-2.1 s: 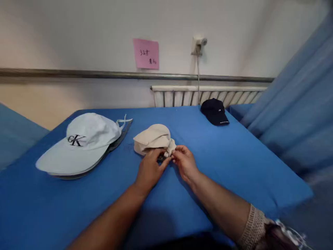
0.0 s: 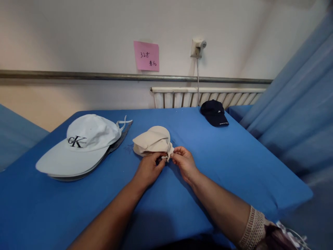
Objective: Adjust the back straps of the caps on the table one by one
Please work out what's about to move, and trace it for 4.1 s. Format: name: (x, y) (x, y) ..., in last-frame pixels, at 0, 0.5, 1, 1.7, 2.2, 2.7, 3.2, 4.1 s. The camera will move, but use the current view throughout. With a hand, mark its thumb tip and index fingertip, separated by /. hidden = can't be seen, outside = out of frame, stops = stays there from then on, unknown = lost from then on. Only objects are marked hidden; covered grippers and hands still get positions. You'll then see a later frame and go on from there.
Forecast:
left hand: (165, 159)/(169, 156) (166, 156)/(166, 156) (165, 157)/(167, 158) (167, 158)/(169, 152) (165, 154)/(168, 148) (166, 155)/(165, 152) (163, 153)/(163, 153) (164, 155)/(162, 150)
right hand: (171, 154)/(174, 152) (170, 154)/(171, 154) (170, 154)/(172, 156) (171, 151)/(173, 153) (172, 152)/(175, 151) (167, 159)/(169, 157) (173, 155)/(172, 158) (174, 154)/(167, 150)

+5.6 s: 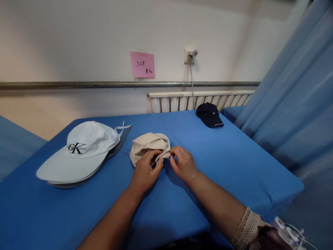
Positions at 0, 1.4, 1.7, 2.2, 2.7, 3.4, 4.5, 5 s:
beige baseball cap: (150, 146) (155, 144) (156, 145) (160, 147) (161, 148) (160, 148) (163, 150) (163, 151)
left hand: (163, 159)/(163, 153) (163, 162)/(168, 162) (167, 167)/(173, 165) (156, 156)/(156, 148) (152, 153)/(153, 154) (141, 148)/(140, 152) (160, 158)/(157, 151) (158, 156)/(157, 157)
right hand: (172, 156)/(168, 156) (173, 149)/(176, 150) (175, 147)/(174, 147) (174, 149)/(175, 148) (174, 152)/(178, 147) (180, 146)/(182, 143) (175, 150)/(173, 152) (174, 151)/(173, 154)

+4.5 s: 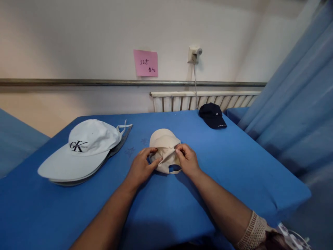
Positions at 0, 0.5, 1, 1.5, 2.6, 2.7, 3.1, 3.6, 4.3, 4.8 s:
beige baseball cap: (165, 151) (165, 152) (168, 155) (171, 163) (177, 156) (178, 156) (175, 156) (175, 156) (175, 156) (172, 158)
left hand: (161, 159)/(159, 151) (160, 156)/(159, 158) (161, 159)/(161, 155) (155, 156)/(157, 160) (151, 151)/(151, 154) (149, 149)/(150, 154) (154, 152)/(154, 153) (153, 151)/(153, 151) (150, 149)/(151, 145) (157, 149)/(158, 151)
right hand: (177, 151)/(175, 153) (176, 152)/(175, 155) (175, 159)/(172, 160) (170, 167)/(169, 149) (174, 152)/(179, 141) (174, 153)/(179, 141) (173, 153)/(180, 140) (174, 152)/(180, 140) (186, 142)/(186, 140) (189, 140)/(184, 144)

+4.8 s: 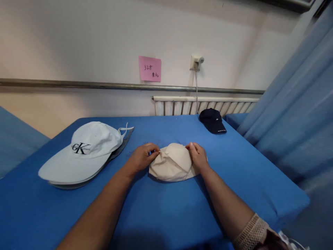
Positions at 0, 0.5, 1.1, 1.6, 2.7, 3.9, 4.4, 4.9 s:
beige baseball cap: (174, 162) (172, 178) (173, 179) (172, 180) (173, 180) (158, 159) stops
left hand: (160, 153)/(161, 154) (157, 169)/(162, 164) (161, 173)/(163, 175) (150, 157)/(148, 161) (143, 180)/(142, 182) (130, 150)/(129, 149) (138, 160)/(136, 165) (138, 164)/(136, 171)
right hand: (191, 144)/(186, 148) (187, 146)/(183, 156) (185, 148)/(183, 157) (185, 148)/(183, 156) (186, 148)/(184, 154) (181, 153)/(180, 155) (179, 157)/(178, 155) (179, 157)/(178, 155)

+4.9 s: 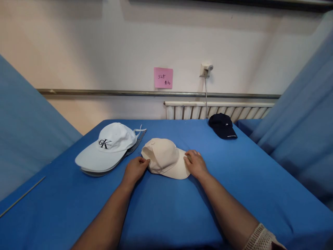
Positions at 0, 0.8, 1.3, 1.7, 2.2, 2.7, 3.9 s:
beige baseball cap: (164, 158) (165, 158) (162, 156) (164, 156) (163, 153) (162, 151) (247, 145)
left hand: (149, 160)/(146, 166) (146, 160)/(144, 162) (141, 157)/(139, 161) (149, 158)/(144, 163) (146, 156)/(144, 162) (143, 152)/(143, 160) (158, 159)/(155, 162)
right hand: (186, 157)/(184, 155) (186, 158)/(185, 156) (186, 157)/(185, 155) (186, 157)/(185, 155) (186, 157)/(186, 155) (183, 158)/(184, 155) (267, 165)/(269, 165)

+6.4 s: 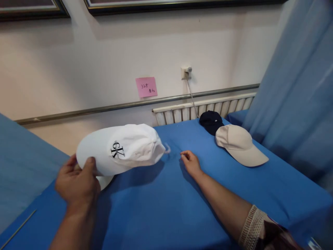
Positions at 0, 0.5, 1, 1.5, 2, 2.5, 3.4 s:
right hand: (181, 156)/(180, 156) (183, 151)/(182, 152) (187, 157)/(187, 153) (184, 163)/(183, 162) (184, 175)/(178, 170) (185, 174)/(178, 174) (184, 175)/(178, 174)

